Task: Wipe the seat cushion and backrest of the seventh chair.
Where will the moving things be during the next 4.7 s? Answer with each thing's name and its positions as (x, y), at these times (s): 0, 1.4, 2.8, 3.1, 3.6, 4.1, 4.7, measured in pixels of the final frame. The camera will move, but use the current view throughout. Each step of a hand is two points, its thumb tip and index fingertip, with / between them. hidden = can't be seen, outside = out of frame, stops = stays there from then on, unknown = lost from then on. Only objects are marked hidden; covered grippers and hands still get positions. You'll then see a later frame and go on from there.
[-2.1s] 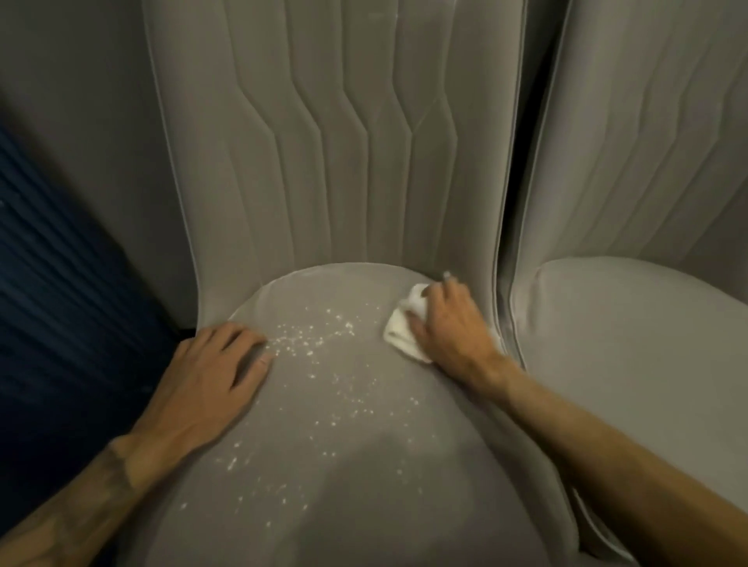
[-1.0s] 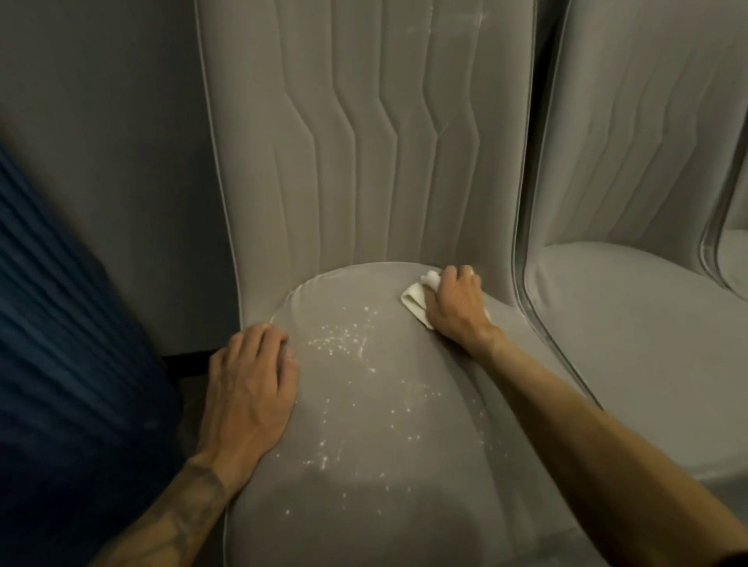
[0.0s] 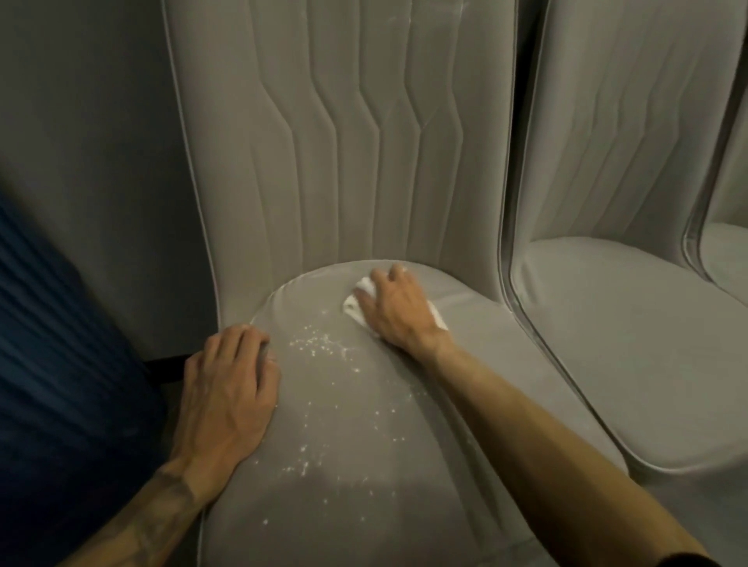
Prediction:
white cleaning cloth: (372, 304) (459, 398) (454, 444) (428, 425) (411, 394) (391, 391) (420, 326)
right hand: (356, 295)/(366, 297) (440, 387)/(440, 378) (438, 434)/(441, 421) (415, 409)/(421, 407) (404, 379)/(407, 376) (379, 378)/(380, 376) (415, 313)/(425, 307)

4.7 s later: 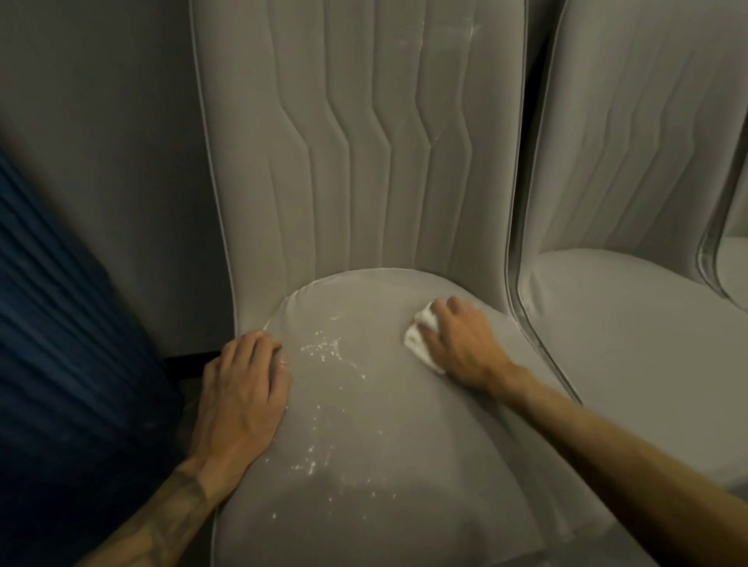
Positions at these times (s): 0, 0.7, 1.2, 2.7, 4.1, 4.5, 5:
white cleaning cloth: (427, 336) (343, 319) (303, 329) (283, 352) (270, 361) (356, 327) (344, 372)
left hand: (279, 358)/(281, 359) (277, 358)/(278, 357) (277, 358)/(279, 357) (253, 295)/(225, 275) (251, 300)/(230, 276) (251, 306)/(227, 281) (251, 326)/(222, 293)
right hand: (421, 322)/(431, 317) (337, 307)/(340, 304) (293, 321)/(302, 319) (272, 340)/(282, 333) (260, 349)/(272, 341) (345, 315)/(354, 310) (336, 359)/(344, 355)

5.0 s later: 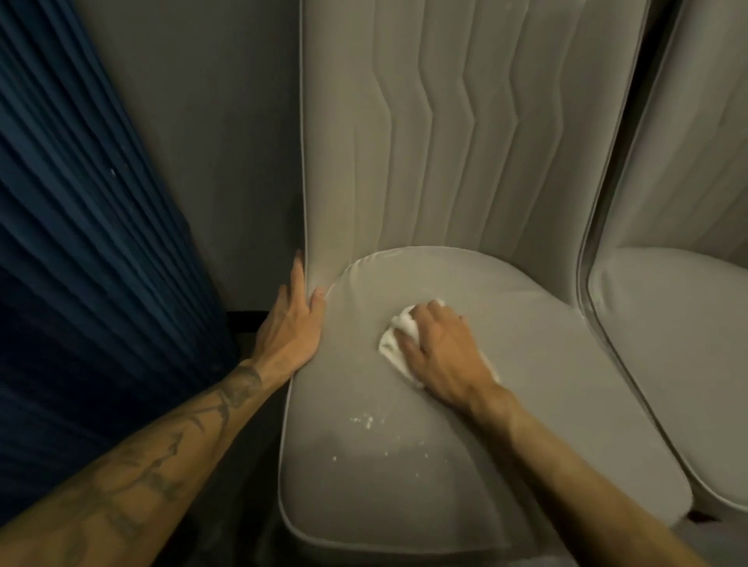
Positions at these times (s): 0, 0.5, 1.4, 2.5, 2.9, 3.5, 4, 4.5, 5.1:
white cleaning cloth: (404, 341) (405, 380) (368, 460) (317, 359) (300, 382) (285, 442) (314, 515) (350, 519) (521, 475)
left hand: (320, 287)/(295, 254) (319, 287)/(297, 254) (319, 287)/(298, 255) (320, 288)/(297, 257) (323, 291)/(297, 258) (321, 291)/(297, 259) (325, 294)/(299, 267) (326, 328)/(300, 293) (322, 326)/(300, 292)
right hand: (398, 328)/(405, 326) (400, 365)/(403, 361) (364, 450)/(369, 436) (307, 340)/(321, 328) (290, 366)/(302, 353) (277, 431)/(294, 410) (295, 534)/(314, 511) (343, 530)/(352, 499) (522, 466)/(537, 458)

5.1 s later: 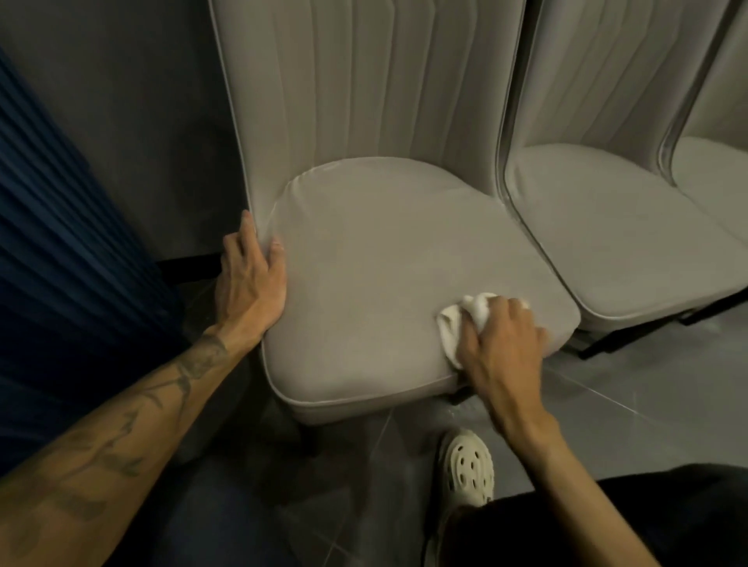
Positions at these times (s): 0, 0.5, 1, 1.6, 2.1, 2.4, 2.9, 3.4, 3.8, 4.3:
white cleaning cloth: (465, 327) (512, 260) (452, 202) (393, 175) (368, 177) (404, 175) (370, 171) (366, 171) (335, 178) (315, 185)
left hand: (275, 237)/(244, 209) (274, 238)/(247, 211) (304, 246)/(272, 224) (337, 261)/(305, 257) (326, 266)/(304, 260) (319, 267)/(300, 257) (318, 272)/(299, 258) stops
right hand: (465, 320)/(476, 313) (515, 253)/(526, 251) (445, 191)/(453, 194) (389, 157)/(391, 164) (372, 173)/(376, 172) (390, 163)/(403, 162) (365, 165)/(366, 164) (371, 156)/(372, 157) (333, 162)/(345, 163) (315, 171)/(321, 167)

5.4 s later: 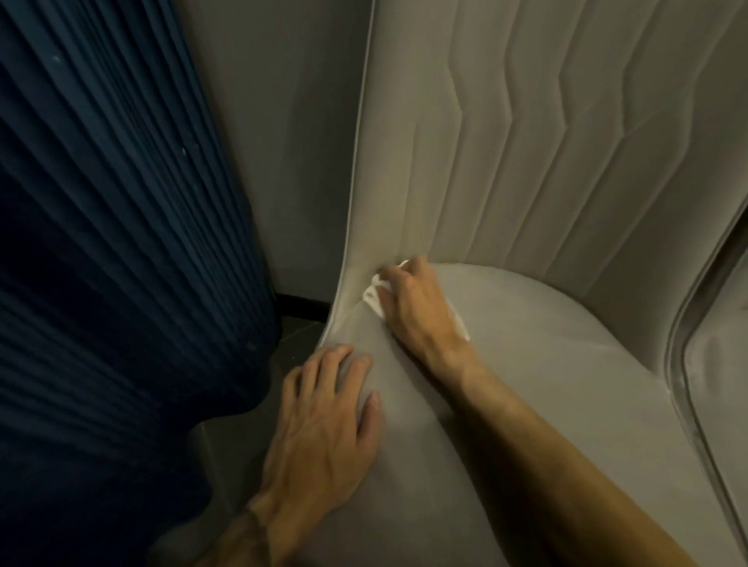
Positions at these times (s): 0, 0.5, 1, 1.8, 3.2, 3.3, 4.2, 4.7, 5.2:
white cleaning cloth: (386, 296) (377, 304) (355, 328) (302, 359) (490, 295) (477, 290) (587, 341) (433, 280) (397, 288)
left hand: (370, 396)/(363, 362) (371, 397)/(362, 362) (350, 398)/(342, 398) (312, 440)/(305, 430) (360, 387)/(336, 372) (372, 381)/(350, 359) (385, 346)/(371, 323) (377, 345)/(368, 324) (374, 317)/(368, 293)
right hand: (376, 285)/(379, 284) (368, 298)/(371, 293) (351, 318)/(352, 303) (293, 345)/(297, 330) (498, 291)/(509, 289) (476, 292)/(484, 289) (591, 350)/(602, 348) (434, 269)/(442, 271) (387, 282)/(394, 276)

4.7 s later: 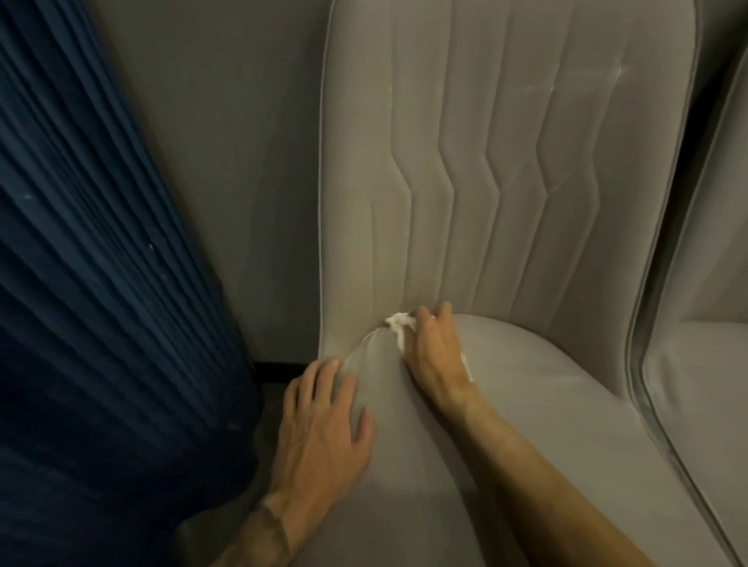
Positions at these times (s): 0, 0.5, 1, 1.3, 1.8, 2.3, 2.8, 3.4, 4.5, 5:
white cleaning cloth: (407, 334) (374, 349) (531, 191) (524, 205) (543, 139) (578, 36) (571, 46) (576, 63) (567, 52) (532, 125)
left hand: (363, 411)/(351, 390) (356, 383)/(347, 359) (366, 194)/(354, 161) (371, 194)/(364, 163) stops
right hand: (407, 325)/(414, 325) (364, 344)/(370, 337) (547, 170)/(566, 155) (523, 215)/(537, 184) (555, 123)/(577, 105) outside (579, 34)/(584, 9) (589, 35)/(598, 29) (584, 13)/(601, 28) (535, 111)/(553, 107)

